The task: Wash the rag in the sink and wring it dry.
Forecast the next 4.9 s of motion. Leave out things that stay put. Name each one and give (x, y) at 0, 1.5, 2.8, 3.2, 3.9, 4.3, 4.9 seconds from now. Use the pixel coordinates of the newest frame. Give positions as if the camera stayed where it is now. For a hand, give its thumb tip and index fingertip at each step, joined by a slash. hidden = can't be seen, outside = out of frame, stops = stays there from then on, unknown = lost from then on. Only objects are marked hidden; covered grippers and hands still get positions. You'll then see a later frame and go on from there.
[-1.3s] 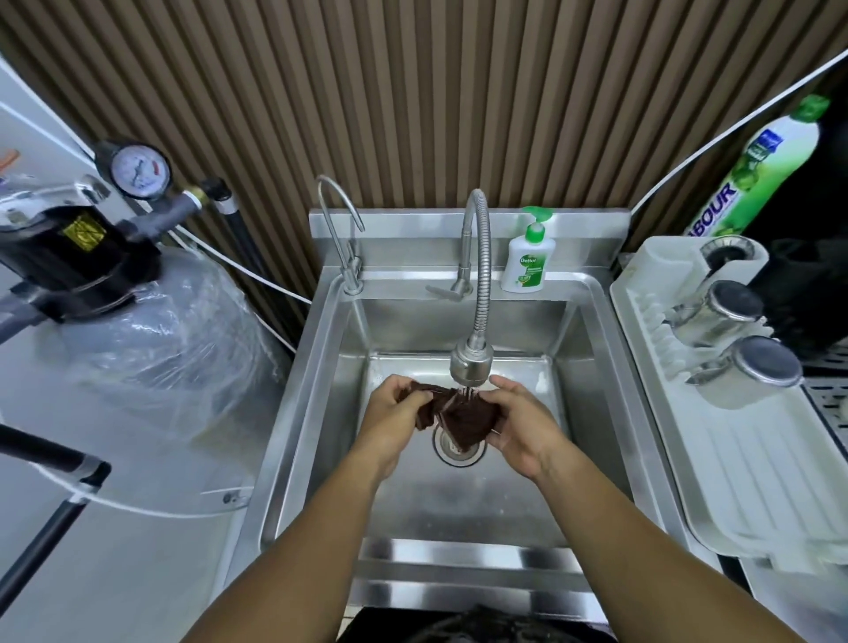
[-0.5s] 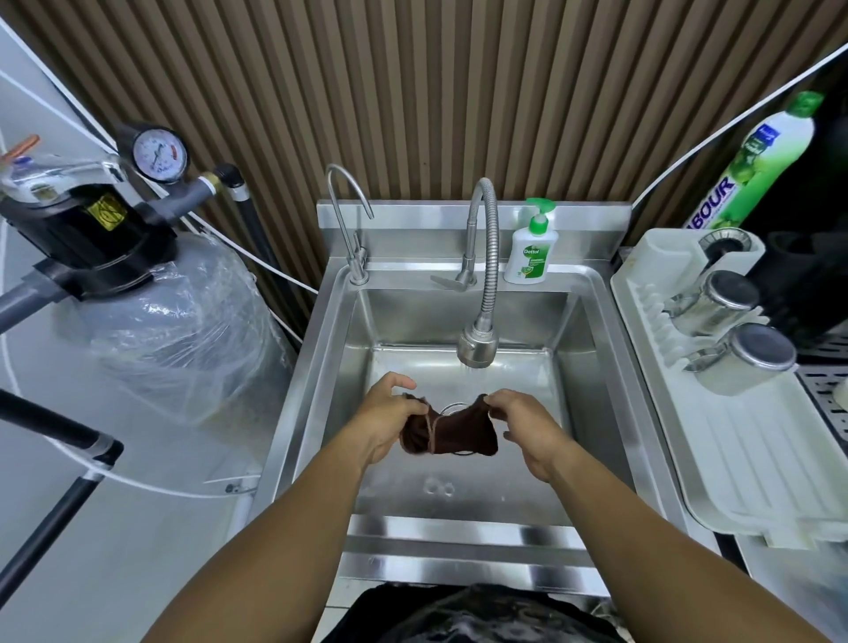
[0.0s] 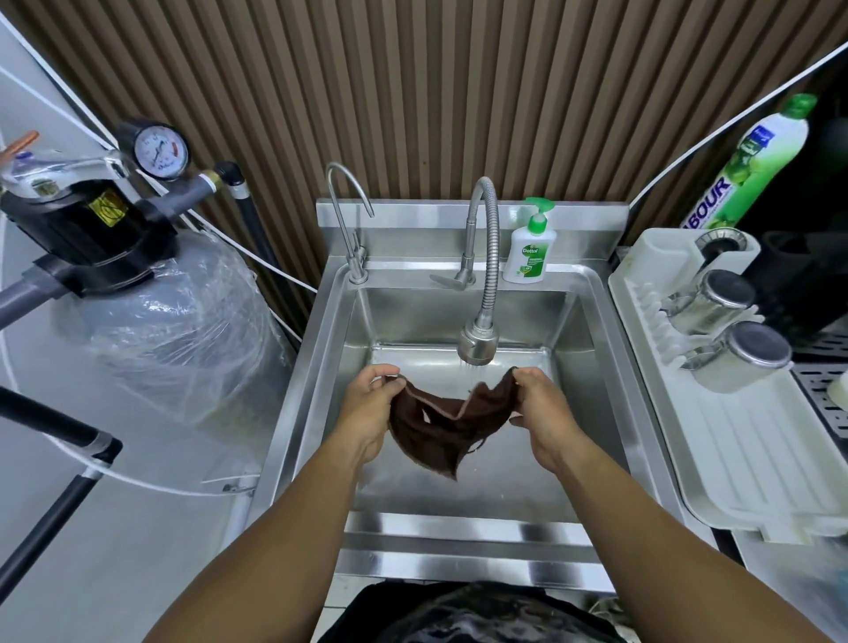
dark brown rag: (447, 427) (434, 435) (466, 396) (470, 421) (462, 422) (457, 436) (468, 414)
left hand: (404, 385)/(403, 375) (400, 426)/(396, 427) (431, 360)/(432, 360) (454, 375)/(448, 378) (458, 394)/(464, 399) (449, 394)/(468, 395) (463, 387)/(462, 381)
right hand: (516, 374)/(504, 380) (441, 396)/(455, 408) (517, 372)/(508, 352) (505, 402)/(500, 367) (497, 410)/(508, 365) (478, 413)/(475, 420) (507, 357)/(499, 363)

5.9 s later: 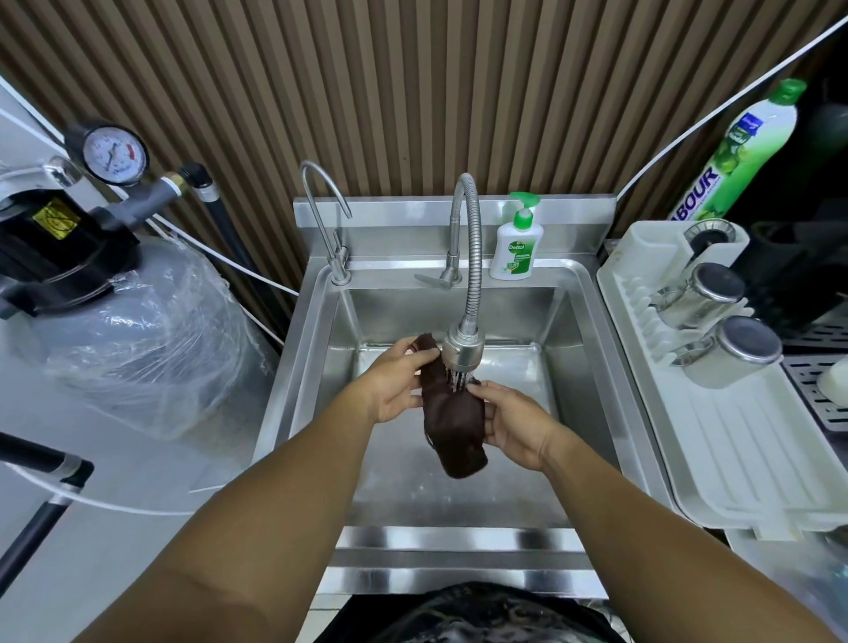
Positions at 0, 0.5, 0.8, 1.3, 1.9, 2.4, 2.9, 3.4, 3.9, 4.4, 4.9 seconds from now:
dark brown rag: (453, 415) (451, 424) (450, 404) (461, 423) (457, 405) (459, 402) (459, 419) (456, 425) (459, 433) (458, 409) (454, 401)
left hand: (440, 353)/(438, 347) (438, 400)/(405, 370) (430, 386)/(416, 361) (442, 392)/(434, 370) (434, 411)/(447, 370) (438, 354)/(436, 379) (441, 374)/(453, 367) (451, 379)/(475, 397) (458, 375)/(463, 387) (443, 360)/(460, 373) (443, 357)/(463, 374)
right hand: (467, 390)/(457, 392) (467, 384)/(470, 392) (477, 386)/(489, 393) (474, 383)/(484, 395) (475, 417)/(468, 381) (480, 355)/(471, 379) (472, 372)/(457, 370) (463, 376)/(452, 391) (455, 383)/(462, 388) (467, 374)/(455, 395) (455, 369)/(457, 370)

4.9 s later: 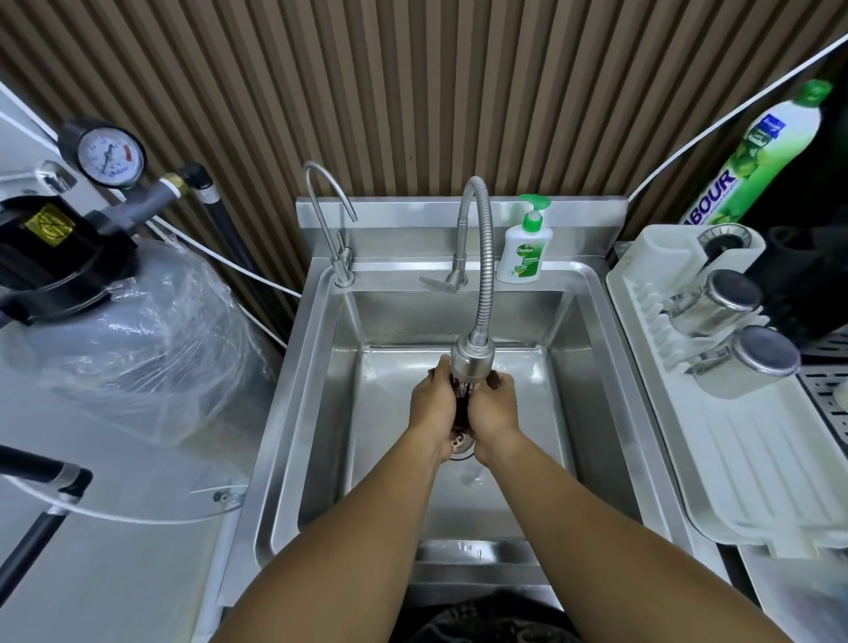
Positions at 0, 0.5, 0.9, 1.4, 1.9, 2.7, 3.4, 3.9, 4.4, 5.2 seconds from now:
dark brown rag: (461, 410) (466, 430) (464, 432) (462, 408) (467, 425) (466, 427) (465, 430) (464, 417) (462, 419) (464, 425)
left hand: (450, 364)/(470, 382) (467, 386)/(470, 397) (464, 397)/(465, 399) (454, 375)/(456, 396) (450, 368)/(469, 379) (472, 366)/(482, 389) (465, 389)/(470, 395) (407, 383)/(453, 387) (467, 365)/(484, 386) (461, 380)/(475, 395)
right hand: (462, 377)/(464, 377) (464, 398)/(470, 396) (463, 399)/(472, 395) (474, 380)/(462, 388) (493, 385)/(475, 391) (465, 384)/(456, 396) (456, 391)/(463, 399) (503, 390)/(470, 388) (465, 380)/(454, 389) (456, 388)/(457, 394)

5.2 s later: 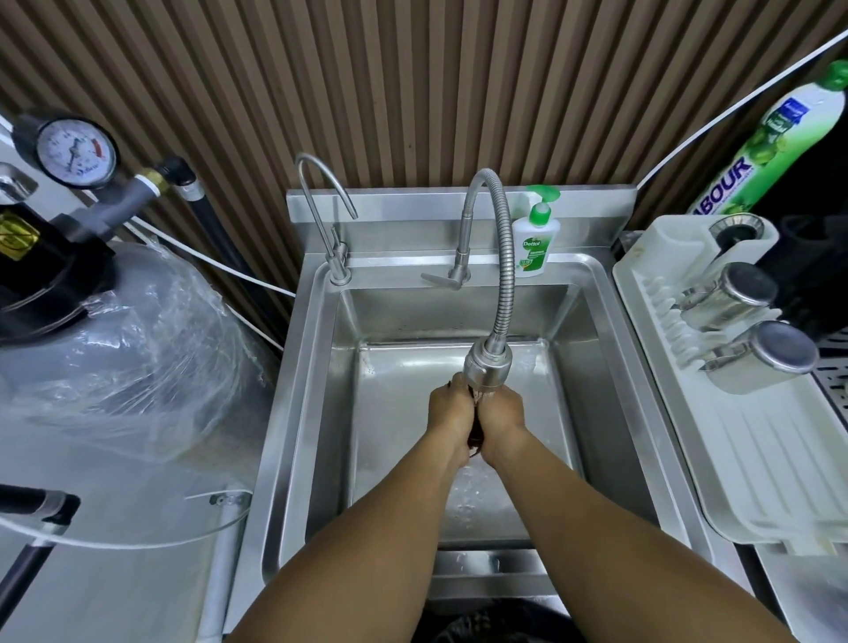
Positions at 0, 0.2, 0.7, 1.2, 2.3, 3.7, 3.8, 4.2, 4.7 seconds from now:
dark brown rag: (474, 431) (467, 424) (477, 414) (476, 417) (473, 457) hidden hidden (487, 467) (484, 465)
left hand: (470, 383)/(485, 400) (453, 349)/(477, 383) (447, 277)/(455, 274) (464, 296)/(470, 268) (446, 443)/(453, 436) (485, 477)/(475, 478) (476, 482)/(474, 482) (462, 479)/(472, 452) (455, 465)/(460, 456)
right hand: (465, 392)/(466, 399) (464, 393)/(446, 401) (483, 388)/(461, 393) (475, 393)/(452, 395) (500, 414)/(486, 418) (500, 450)/(499, 446) (497, 453)/(496, 446) (480, 499)/(487, 497) (472, 479)/(483, 469)

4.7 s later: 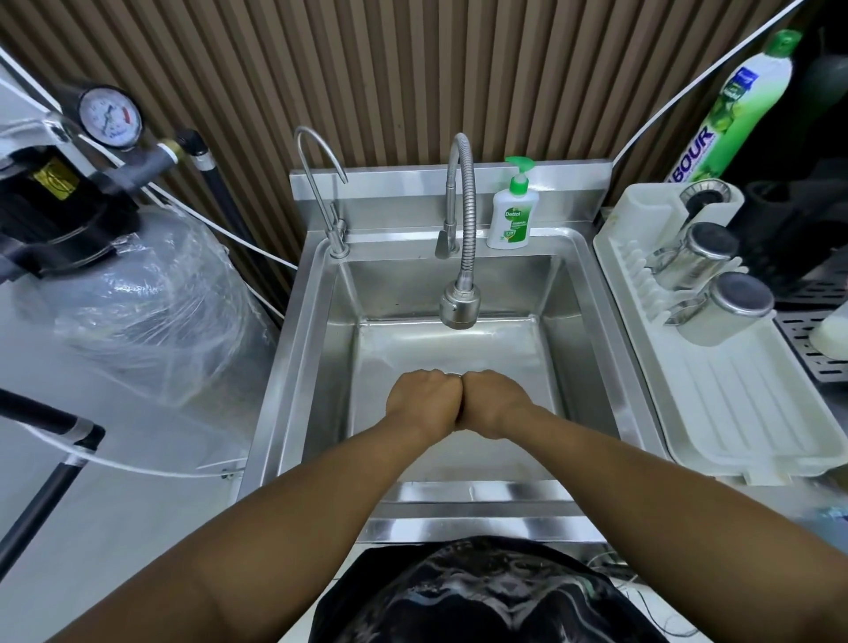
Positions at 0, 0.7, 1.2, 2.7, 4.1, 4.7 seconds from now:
dark brown rag: (462, 404) (458, 402) hidden (453, 386) (459, 385) (481, 386)
left hand: (437, 405)/(442, 398) (451, 413)/(451, 408) (427, 420)/(439, 389) (440, 394)/(438, 367) (476, 414)/(462, 397) (462, 346)/(480, 372)
right hand: (452, 418)/(462, 409) (467, 412)/(471, 412) (443, 434)/(456, 423) (453, 412)/(445, 396) (464, 401)/(462, 371) (491, 357)/(483, 359)

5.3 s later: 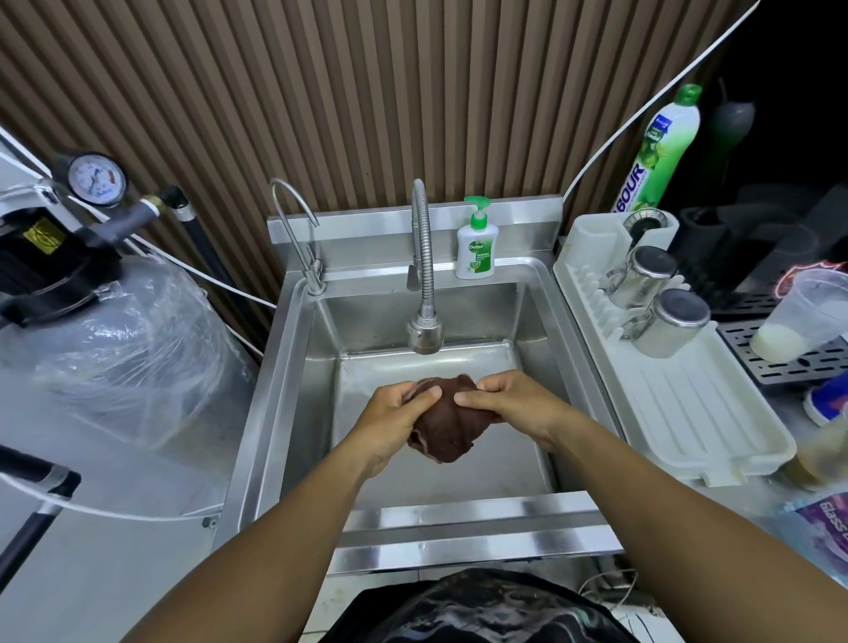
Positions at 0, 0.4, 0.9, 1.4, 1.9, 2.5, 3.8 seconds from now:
dark brown rag: (448, 418) (447, 412) (436, 411) (420, 414) (446, 424) (599, 403) (705, 376)
left hand: (437, 388)/(444, 386) (423, 386)/(421, 375) (423, 390)/(445, 415) (402, 410)/(410, 387) (421, 392)/(432, 384) (562, 372)/(574, 370) (677, 388)/(661, 384)
right hand: (453, 398)/(467, 411) (461, 368)/(464, 377) (450, 381)/(447, 387) (445, 410)/(445, 403) (476, 417)/(475, 409) (641, 383)/(640, 379) (696, 384)/(679, 387)

